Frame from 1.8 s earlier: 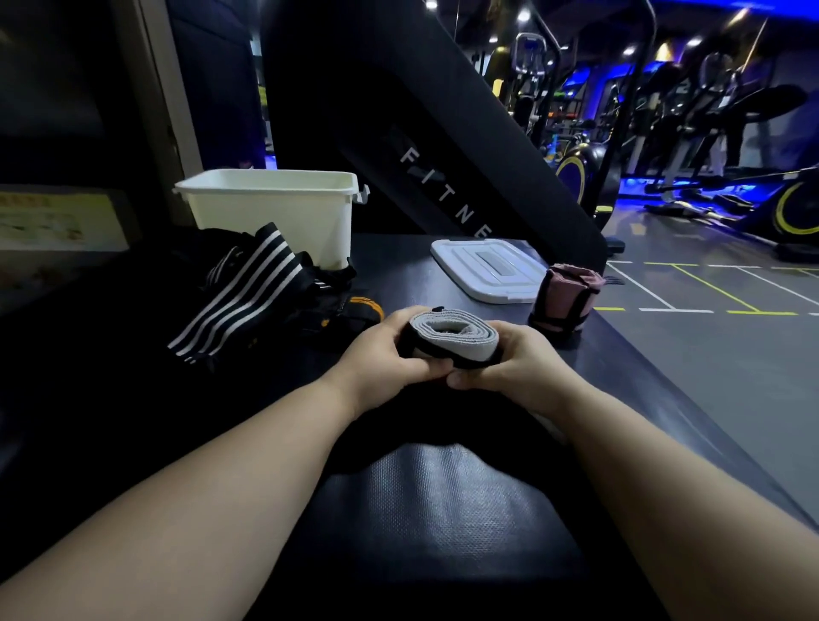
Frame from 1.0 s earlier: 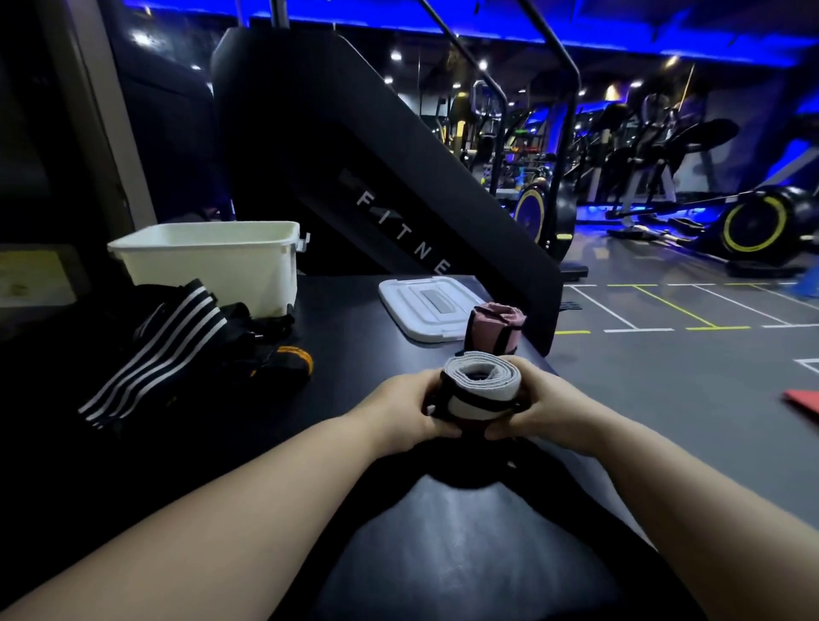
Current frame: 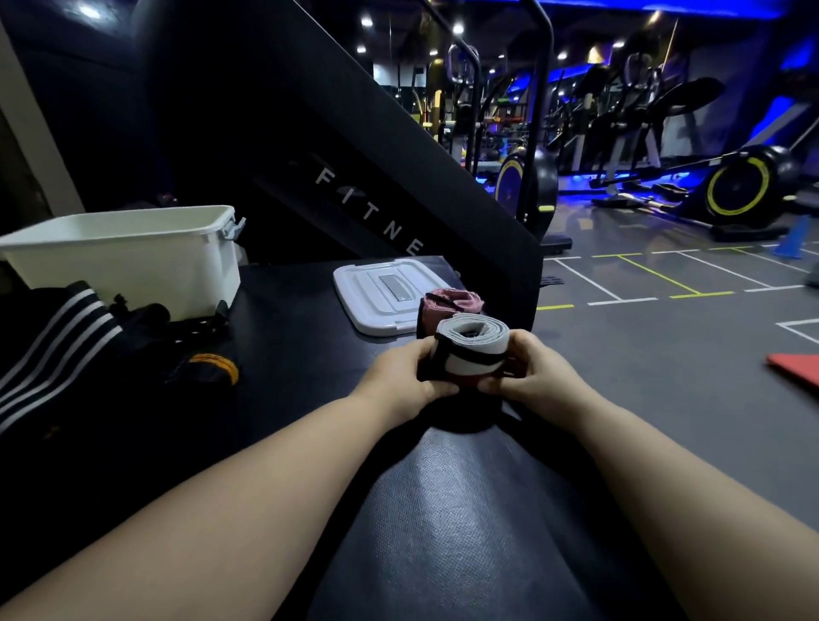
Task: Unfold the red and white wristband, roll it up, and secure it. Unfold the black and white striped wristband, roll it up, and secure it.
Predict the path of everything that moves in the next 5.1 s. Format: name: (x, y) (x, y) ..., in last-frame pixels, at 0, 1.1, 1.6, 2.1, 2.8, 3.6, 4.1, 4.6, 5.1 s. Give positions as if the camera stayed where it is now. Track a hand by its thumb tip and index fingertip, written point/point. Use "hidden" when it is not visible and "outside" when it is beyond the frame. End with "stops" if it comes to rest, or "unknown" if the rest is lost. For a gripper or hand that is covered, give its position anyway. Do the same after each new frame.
black and white striped wristband: (54, 355) (54, 355) (54, 355) (45, 361) (142, 411) (199, 452) (200, 461) (182, 472) (158, 476)
left hand: (454, 388)/(456, 353) (260, 425)/(262, 396) (12, 403)/outside (9, 397)/outside (67, 402)/(53, 366) (136, 431)/(131, 369) (149, 432)/(147, 434) (155, 412)/(146, 371) (153, 427)/(143, 397)
right hand: (483, 389)/(489, 344) (293, 401)/(319, 403) (92, 377)/(120, 353) (42, 361)/(72, 317) (175, 385)/(163, 320) (228, 426)/(228, 371) (230, 432)/(221, 386) (190, 427)/(213, 407) (172, 425)/(178, 392)

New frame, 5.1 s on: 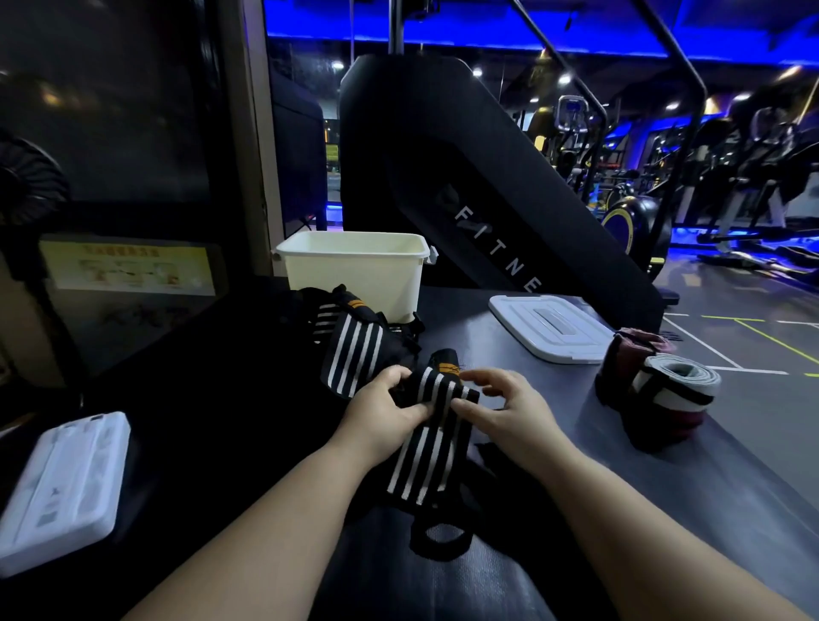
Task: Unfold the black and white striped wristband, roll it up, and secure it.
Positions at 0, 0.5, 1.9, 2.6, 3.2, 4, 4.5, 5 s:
black and white striped wristband: (431, 439) (417, 410) (496, 478) (514, 518) (544, 529) (572, 535) (604, 548) (606, 538)
left hand: (439, 400)/(419, 378) (406, 377)/(396, 372) (449, 429)/(438, 452) (454, 454)/(466, 421) (517, 498)/(509, 464) (511, 487)/(486, 469) (516, 497)/(565, 448) (586, 510)/(536, 479)
right hand: (452, 402)/(454, 378) (416, 452)/(427, 401) (499, 495)/(514, 401) (559, 530)/(539, 408) (529, 480)/(533, 465) (640, 472)/(629, 435) (682, 572)/(655, 533) (676, 544)/(680, 531)

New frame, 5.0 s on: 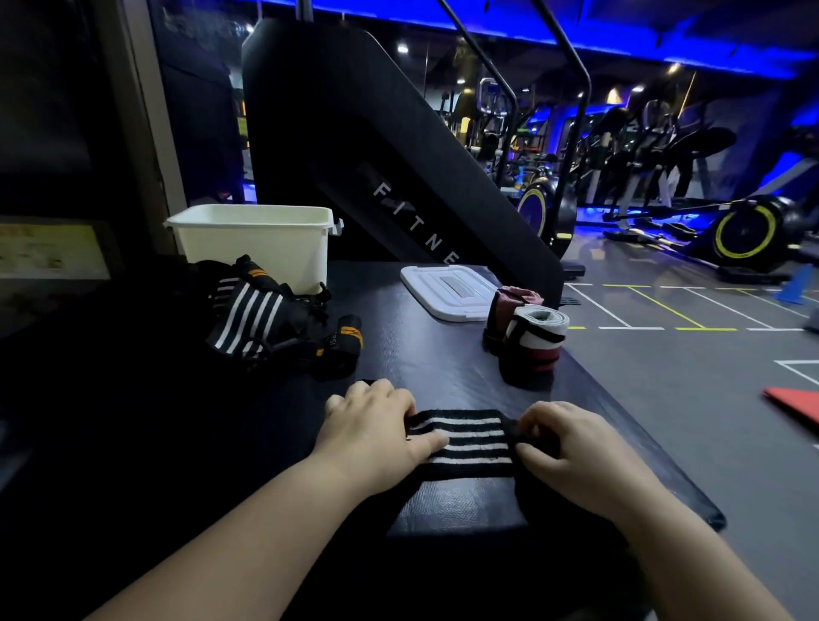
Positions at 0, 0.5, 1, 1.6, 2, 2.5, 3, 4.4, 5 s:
black and white striped wristband: (450, 443) (449, 442) (453, 439) (466, 442) (450, 441) (416, 452) (385, 455) (392, 456) (343, 460)
left hand: (447, 429)/(413, 413) (450, 436)/(418, 412) (450, 438)/(418, 412) (437, 423)/(420, 409) (436, 424)/(419, 412) (394, 429)/(362, 419) (358, 432)/(338, 416) (227, 451)/(271, 454) (170, 466)/(229, 436)
right hand: (516, 447)/(520, 437) (511, 442)/(537, 445) (574, 410)/(584, 415) (609, 419)/(618, 403) (465, 419)/(463, 387) (455, 434)/(441, 383) (401, 456)/(392, 412) (310, 471)/(299, 438) (291, 489)/(288, 435)

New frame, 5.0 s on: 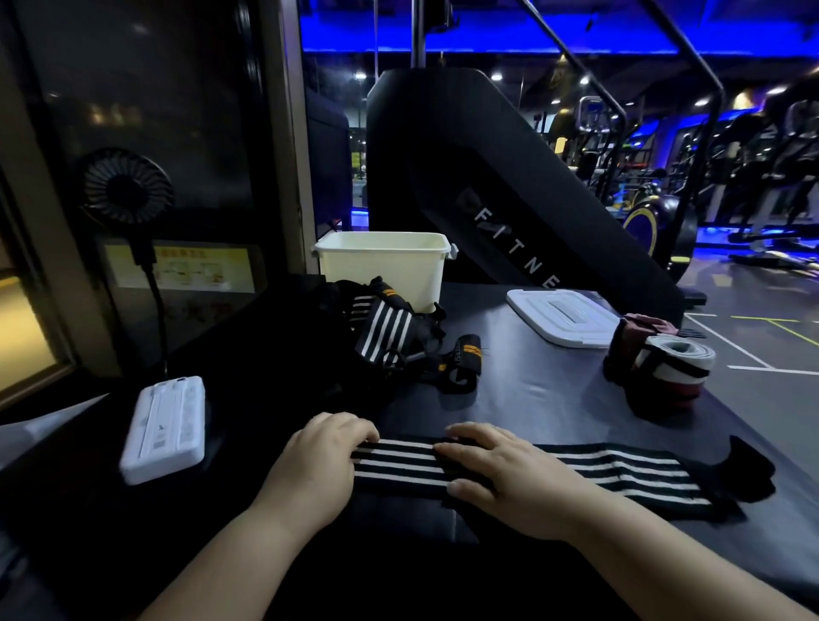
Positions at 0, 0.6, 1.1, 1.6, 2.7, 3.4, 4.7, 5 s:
black and white striped wristband: (480, 470) (480, 462) (476, 463) (463, 479) stops
black and white striped wristband: (383, 329) (383, 329) (383, 329) (383, 329) (452, 320) stops
left hand: (335, 453)/(379, 433) (400, 448)/(399, 413) (403, 454)/(394, 418) (393, 357)/(374, 336) (447, 323)/(430, 297) (455, 339)/(453, 311) (453, 328)/(453, 317) (454, 324)/(464, 318)
right hand: (446, 487)/(428, 439) (446, 471)/(428, 421) (530, 476)/(493, 427) (460, 403)/(454, 377) (462, 326)/(459, 321) (458, 342)/(464, 320) (462, 339)/(476, 301) (451, 338)/(453, 320)

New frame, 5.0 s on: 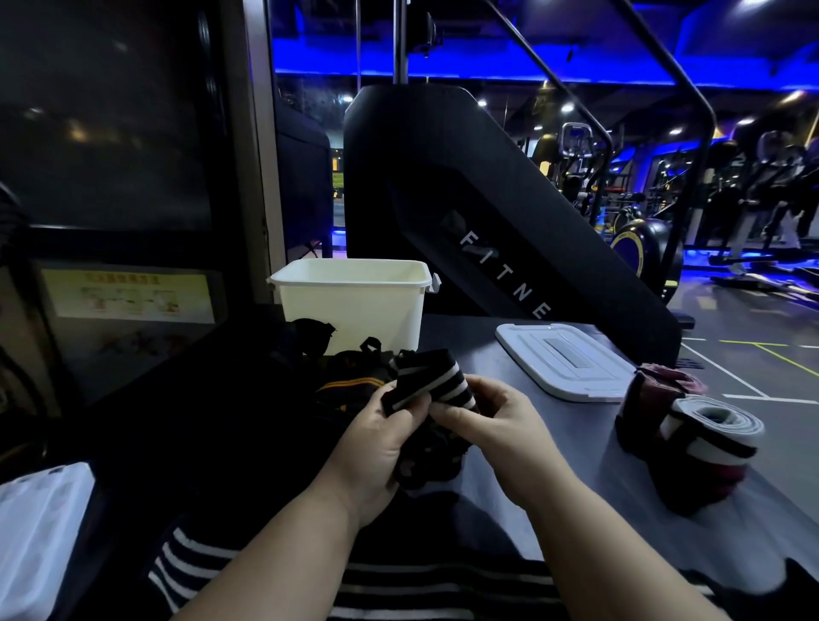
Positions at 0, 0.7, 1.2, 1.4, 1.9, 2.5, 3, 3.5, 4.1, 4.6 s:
black and white striped wristband: (429, 387) (426, 417) (495, 470) (544, 503) (600, 524) (601, 528) (588, 515) (566, 514) (540, 515) (507, 523)
left hand: (430, 395)/(445, 381) (415, 399)/(440, 379) (478, 447)/(477, 402) (523, 474)/(525, 429) (573, 484)/(545, 446) (580, 495)/(546, 450) (568, 479)/(534, 442) (522, 480)/(507, 439) (517, 487)/(494, 451) (471, 501)/(465, 434)
right hand: (426, 414)/(429, 387) (455, 400)/(466, 376) (555, 452)/(559, 431) (612, 489)/(608, 465) (661, 536)/(682, 529) (751, 532)/(710, 508) (675, 533)/(686, 488) (717, 540)/(717, 497) (579, 499)/(569, 472) (566, 532)/(550, 493)

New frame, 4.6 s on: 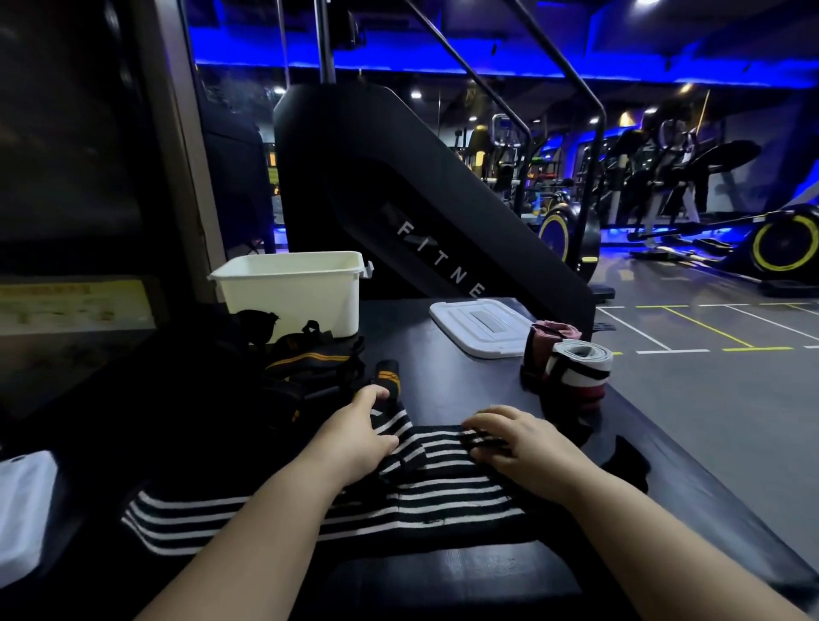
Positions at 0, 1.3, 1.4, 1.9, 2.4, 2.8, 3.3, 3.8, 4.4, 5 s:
black and white striped wristband: (420, 443) (405, 451) (407, 452) (385, 459) (363, 464) (358, 460) (353, 463) (361, 456) (393, 453) (404, 442)
left hand: (395, 434)/(390, 387) (356, 466)/(387, 460) (362, 461)/(397, 445) (302, 479)/(365, 448) (247, 477)/(297, 446) (212, 485)/(239, 420) (208, 464)/(262, 417) (249, 450)/(281, 404) (346, 430)/(334, 423) (332, 416)/(335, 419)
right hand: (469, 449)/(460, 424) (463, 451)/(445, 431) (456, 450)/(429, 425) (402, 467)/(365, 442) (375, 470)/(359, 455) (378, 468)/(358, 455) (377, 470)/(357, 456) (395, 470)/(379, 432) (487, 438)/(516, 431) (501, 403)/(510, 405)

